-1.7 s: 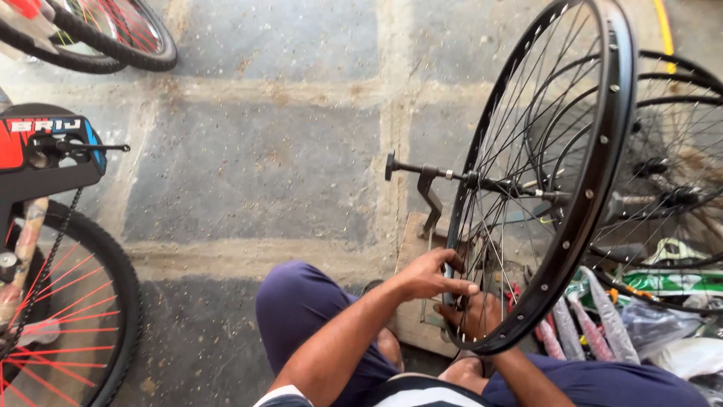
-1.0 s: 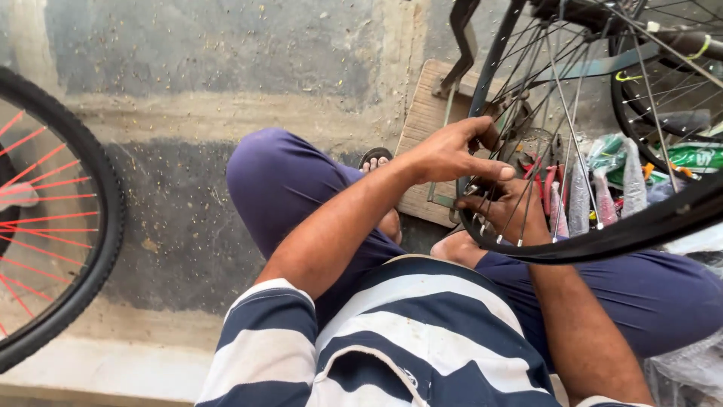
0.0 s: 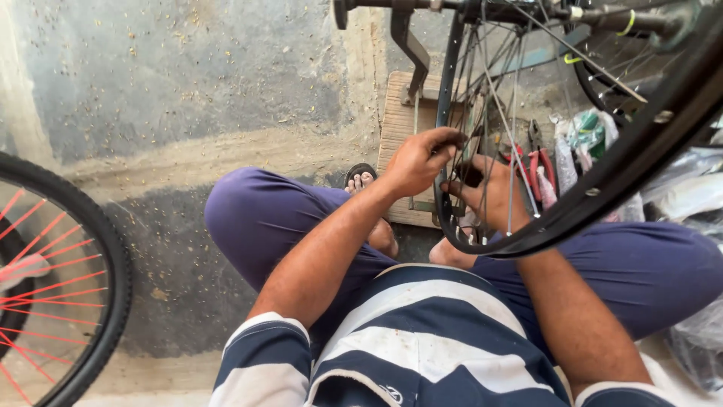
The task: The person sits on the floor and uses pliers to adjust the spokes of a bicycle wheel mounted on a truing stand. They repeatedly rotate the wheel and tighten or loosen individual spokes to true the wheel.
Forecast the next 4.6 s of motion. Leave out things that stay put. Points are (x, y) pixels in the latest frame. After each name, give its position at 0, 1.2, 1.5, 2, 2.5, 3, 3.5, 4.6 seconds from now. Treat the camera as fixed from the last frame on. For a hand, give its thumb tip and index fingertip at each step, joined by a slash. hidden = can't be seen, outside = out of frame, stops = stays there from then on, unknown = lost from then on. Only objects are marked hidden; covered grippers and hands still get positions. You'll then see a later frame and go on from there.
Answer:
black spoked bicycle wheel without tire: (554, 90) (554, 105) (554, 108) (552, 105) (553, 111) (552, 113) (554, 115) (538, 91)
small round metal spoke wrench: (461, 175) (495, 146) (505, 146) (485, 194) (484, 197) (482, 197) hidden (483, 177)
left hand: (454, 148)/(462, 137) (448, 239)/(451, 218) (449, 243)/(451, 221) (475, 266)/(473, 239) (447, 237)/(450, 219) (446, 237)/(448, 219) (474, 262)/(473, 241) (481, 154)/(457, 110)
right hand: (446, 187)/(461, 172) (490, 152)/(500, 133) (498, 153)/(510, 136) (477, 186)/(477, 187) (477, 185)/(472, 192) (477, 185)/(471, 192) (474, 183)/(468, 191) (481, 178)/(477, 166)

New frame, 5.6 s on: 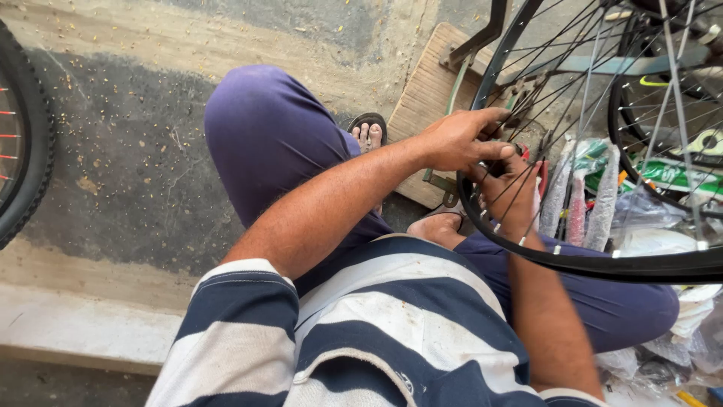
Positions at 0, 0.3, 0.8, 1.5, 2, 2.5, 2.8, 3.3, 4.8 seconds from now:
black spoked bicycle wheel without tire: (604, 113) (611, 112) (604, 115) (604, 116) (618, 108) (656, 58) (669, 48) (678, 27) (615, 105)
small round metal spoke wrench: (486, 168) (486, 191) (483, 178) (483, 178) (486, 185) (493, 206) (489, 203) (483, 178) (480, 187)
left hand: (510, 154)/(507, 110) (527, 166)/(514, 133) (526, 166)/(522, 122) (508, 148)/(517, 135) (488, 185)/(486, 158) (488, 202)/(505, 190) (485, 199)/(506, 193) (491, 197)/(484, 167) (529, 167)/(517, 127)
right hand: (469, 166)/(477, 157) (489, 192)/(491, 166) (470, 189)/(485, 169) (489, 186)/(489, 163) (481, 200)/(497, 181) (491, 238)/(501, 231) (489, 235)/(499, 225) (469, 216)/(480, 219) (481, 188)/(479, 164)

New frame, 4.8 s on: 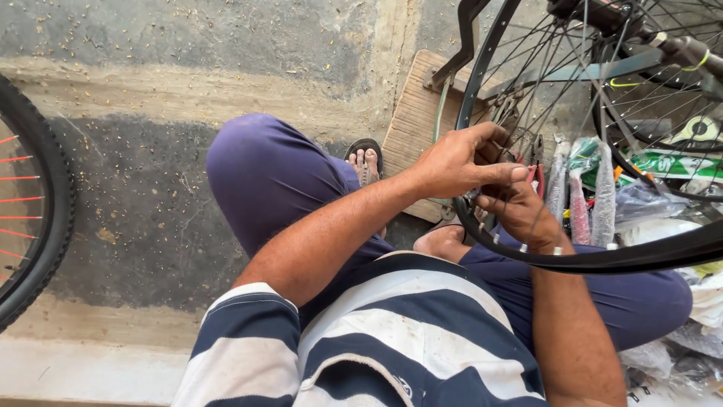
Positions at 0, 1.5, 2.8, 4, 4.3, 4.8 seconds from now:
small round metal spoke wrench: (479, 198) (479, 197) (479, 195) (537, 236) (502, 223) (480, 189)
left hand: (521, 174)/(505, 138) (491, 149)/(488, 104) (493, 149)/(490, 105) (527, 177)/(508, 153) (510, 169)/(496, 130) (494, 151)/(488, 108)
right hand: (480, 198)/(475, 176) (488, 203)/(487, 185) (465, 198)/(478, 191) (553, 240)/(526, 211) (498, 225)/(495, 205) (484, 194)/(486, 171)

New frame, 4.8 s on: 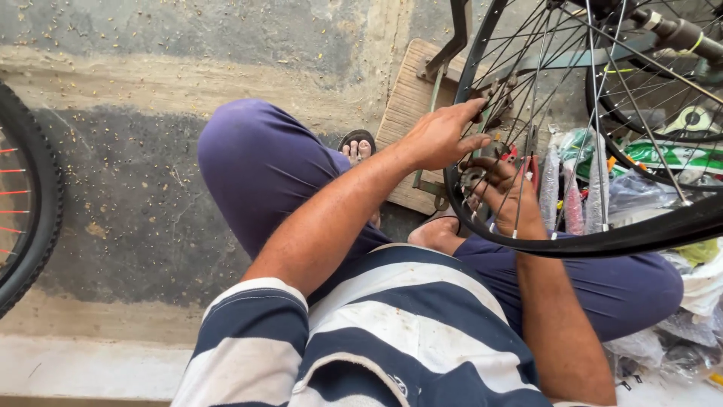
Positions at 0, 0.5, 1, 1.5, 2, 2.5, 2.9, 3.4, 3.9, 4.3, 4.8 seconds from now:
black spoked bicycle wheel without tire: (587, 102) (589, 103) (583, 104) (586, 93) (635, 119) (580, 118) (583, 120) (566, 107) (568, 109) (572, 112) (578, 107)
small round metal spoke wrench: (473, 179) (467, 170) (465, 173) (474, 185) (453, 170) (503, 156) (493, 160) (470, 174) (477, 177) (494, 213) (480, 203)
left hand: (487, 140)/(481, 97) (480, 147)/(478, 133) (475, 154)/(474, 144) (469, 182)/(459, 154) (524, 231)/(526, 197) (454, 223)/(455, 208) (455, 231)/(458, 219) (500, 149)/(482, 100) (508, 157)/(486, 106) (532, 166)/(500, 114) (511, 152)/(493, 109)
right hand: (477, 184)/(479, 161) (460, 179)/(473, 164) (462, 182)/(472, 168) (478, 184)/(478, 172) (459, 167)/(457, 156) (517, 154)/(519, 146) (499, 163)/(503, 151) (468, 181)/(473, 165) (460, 175)/(480, 158) (490, 210)/(492, 193) (484, 201)/(477, 183)

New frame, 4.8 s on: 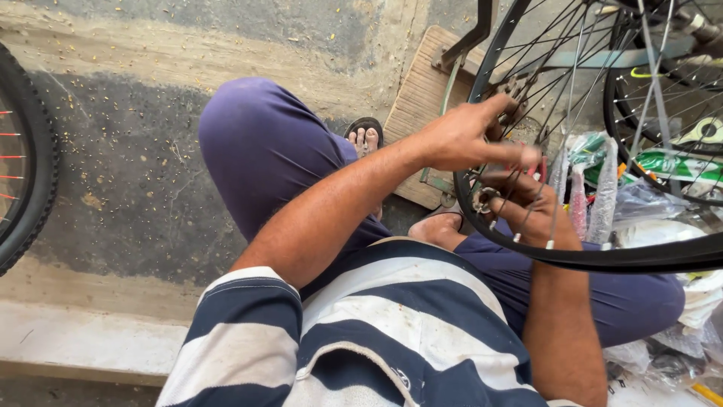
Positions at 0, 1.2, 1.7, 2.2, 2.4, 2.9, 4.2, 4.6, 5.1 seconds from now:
black spoked bicycle wheel without tire: (599, 107) (598, 109) (599, 110) (598, 105) (597, 104) (599, 110) (600, 104) (594, 115) (588, 120)
small round metal spoke wrench: (486, 200) (483, 176) (486, 196) (494, 171) (480, 176) (496, 213) (490, 201) (487, 191) (485, 187)
left hand: (524, 150)/(509, 104) (523, 156)/(507, 112) (538, 163)/(521, 117) (516, 155)/(503, 84) (518, 158)/(505, 88) (523, 161)/(507, 94) (538, 168)/(515, 107) (530, 166)/(511, 102) (530, 168)/(512, 98)
right hand: (490, 199)/(484, 180) (466, 176)/(485, 168) (480, 196)/(486, 185) (495, 174)/(493, 166) (487, 183)/(484, 172) (483, 199)/(484, 188) (505, 201)/(506, 185) (477, 191)/(484, 187) (466, 187)/(479, 186)

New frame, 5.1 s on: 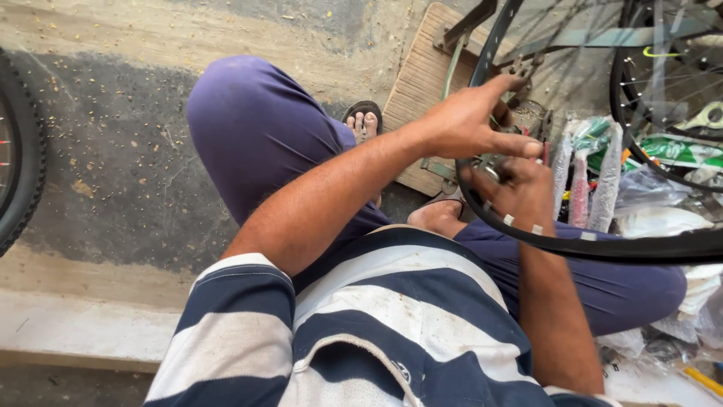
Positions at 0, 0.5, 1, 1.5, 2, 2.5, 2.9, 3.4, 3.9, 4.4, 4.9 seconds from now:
black spoked bicycle wheel without tire: (599, 102) (601, 100) (618, 80) (635, 57) outside outside outside (637, 49) (614, 67) (621, 86) (685, 103)
small round metal spoke wrench: (488, 173) (487, 179) (494, 157) (471, 163) (478, 167) (471, 142) (486, 167) (472, 159) (492, 148) (479, 141) (496, 136)
left hand: (536, 153)/(518, 79) (534, 150)/(517, 77) (505, 118)/(507, 106) (499, 123)/(498, 110) (485, 162)/(475, 141) (483, 156)/(468, 132) (478, 167)/(498, 155) (489, 118)/(481, 96) (505, 131)/(506, 81) (491, 128)/(493, 76) (538, 257)/(543, 219)
right hand: (469, 172)/(482, 172) (479, 186)/(487, 173) (495, 162)/(494, 144) (485, 167)/(478, 149) (462, 188)/(472, 179) (455, 181)/(467, 165) (483, 200)/(492, 172) (475, 164)/(477, 142) (483, 153)/(480, 140) (461, 135)/(476, 123) (495, 142)/(507, 127)

